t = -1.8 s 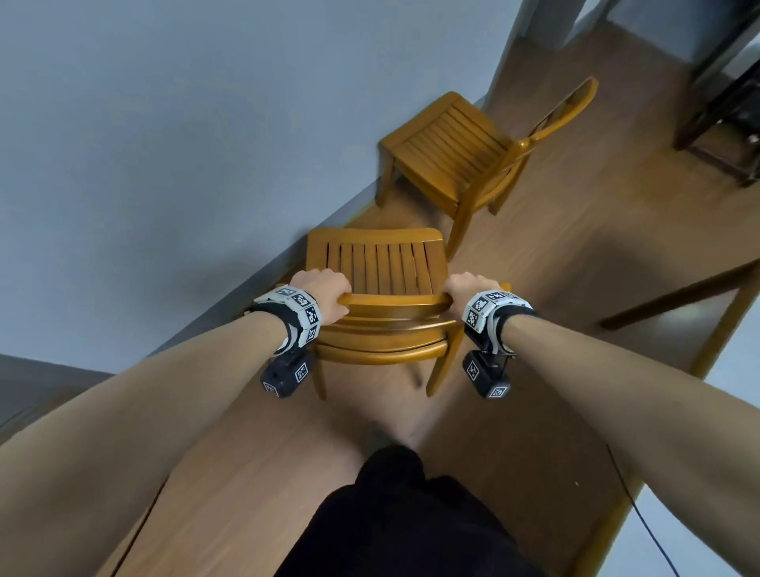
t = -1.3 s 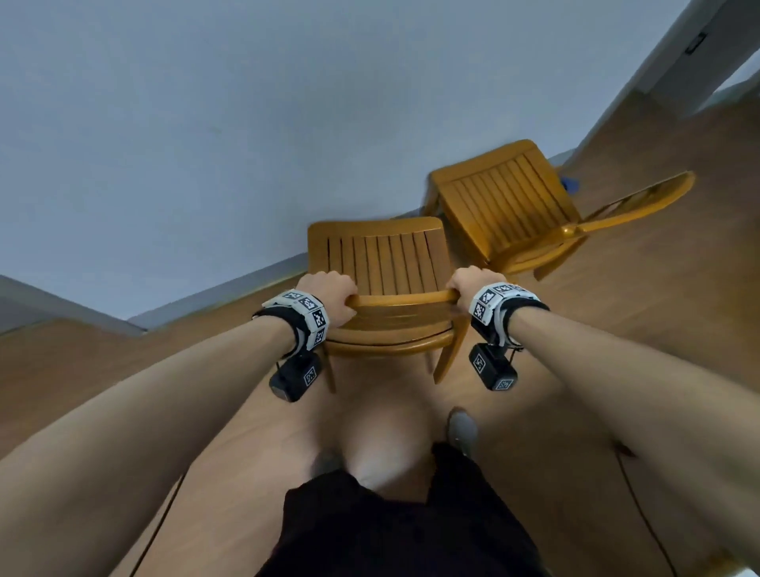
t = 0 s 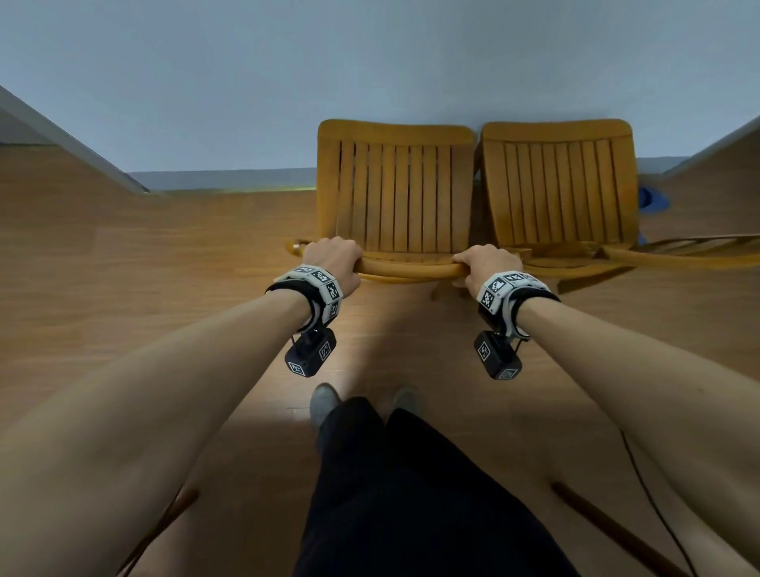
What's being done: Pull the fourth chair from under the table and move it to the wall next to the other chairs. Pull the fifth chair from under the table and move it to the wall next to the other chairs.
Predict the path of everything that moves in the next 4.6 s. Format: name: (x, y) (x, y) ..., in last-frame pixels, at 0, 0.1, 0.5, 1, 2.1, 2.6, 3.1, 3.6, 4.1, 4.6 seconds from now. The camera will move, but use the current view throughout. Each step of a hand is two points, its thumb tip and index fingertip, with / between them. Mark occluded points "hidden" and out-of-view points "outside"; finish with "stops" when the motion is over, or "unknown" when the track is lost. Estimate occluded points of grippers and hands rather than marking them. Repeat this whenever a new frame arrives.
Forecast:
wooden slatted chair: (395, 214) (396, 215) (386, 220) (349, 219) hidden hidden hidden hidden hidden hidden
left hand: (348, 270)/(351, 274) (350, 269)/(351, 274) (357, 276)/(355, 279) (245, 241)/(252, 212) outside outside outside unknown
right hand: (458, 276)/(452, 266) (460, 276)/(454, 263) (457, 281)/(459, 279) (376, 260)/(375, 233) outside outside outside outside unknown

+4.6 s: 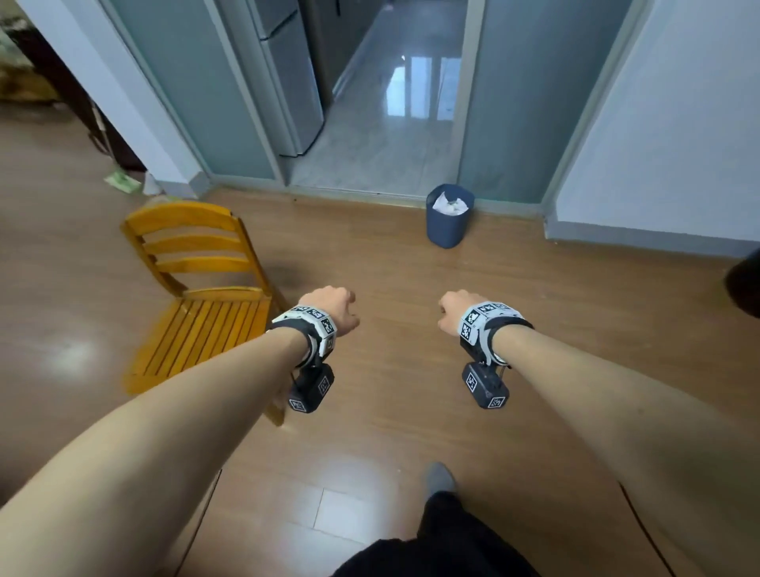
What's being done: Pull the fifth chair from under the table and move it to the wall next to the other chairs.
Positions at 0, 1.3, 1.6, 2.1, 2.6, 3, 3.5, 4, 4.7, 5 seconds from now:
wooden slatted chair: (204, 307) (204, 307) (204, 307) (204, 307) (203, 309) (207, 320) (199, 321) (180, 343) (225, 395) (276, 430)
left hand: (357, 316)/(352, 298) (185, 124)/(177, 128) (140, 146)/(128, 154) (113, 189)/(103, 204) (188, 197)/(191, 212) (211, 208)/(211, 212) (195, 212)/(200, 216) (144, 242)/(151, 251) (169, 289)/(184, 289) (234, 317)/(245, 315)
right hand: (451, 322)/(451, 321) (230, 116)/(225, 120) (173, 130)/(167, 137) (120, 170)/(112, 184) (135, 198)/(138, 204) (158, 211)/(163, 221) (142, 213)/(144, 216) (81, 247)/(82, 248) (91, 325)/(92, 329) (155, 363)/(155, 366)

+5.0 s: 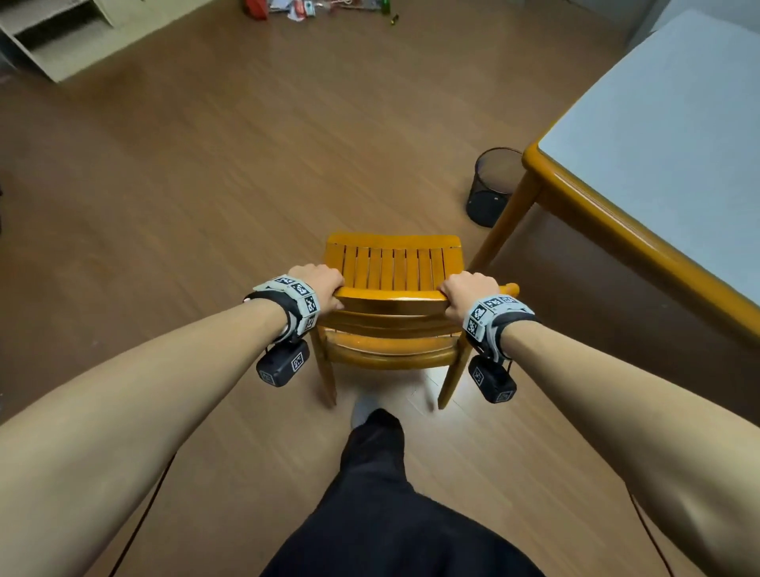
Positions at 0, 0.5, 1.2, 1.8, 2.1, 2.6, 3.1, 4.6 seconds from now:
wooden slatted chair: (393, 300) (385, 218) (417, 127) (476, 82) (511, 64) (576, 41) (636, 35) (746, 51)
left hand: (344, 305)/(332, 299) (322, 176)/(318, 173) (370, 32)/(371, 32) outside outside outside outside outside
right hand: (446, 305)/(447, 304) (404, 191)/(404, 192) (435, 53)/(433, 56) outside outside outside outside outside

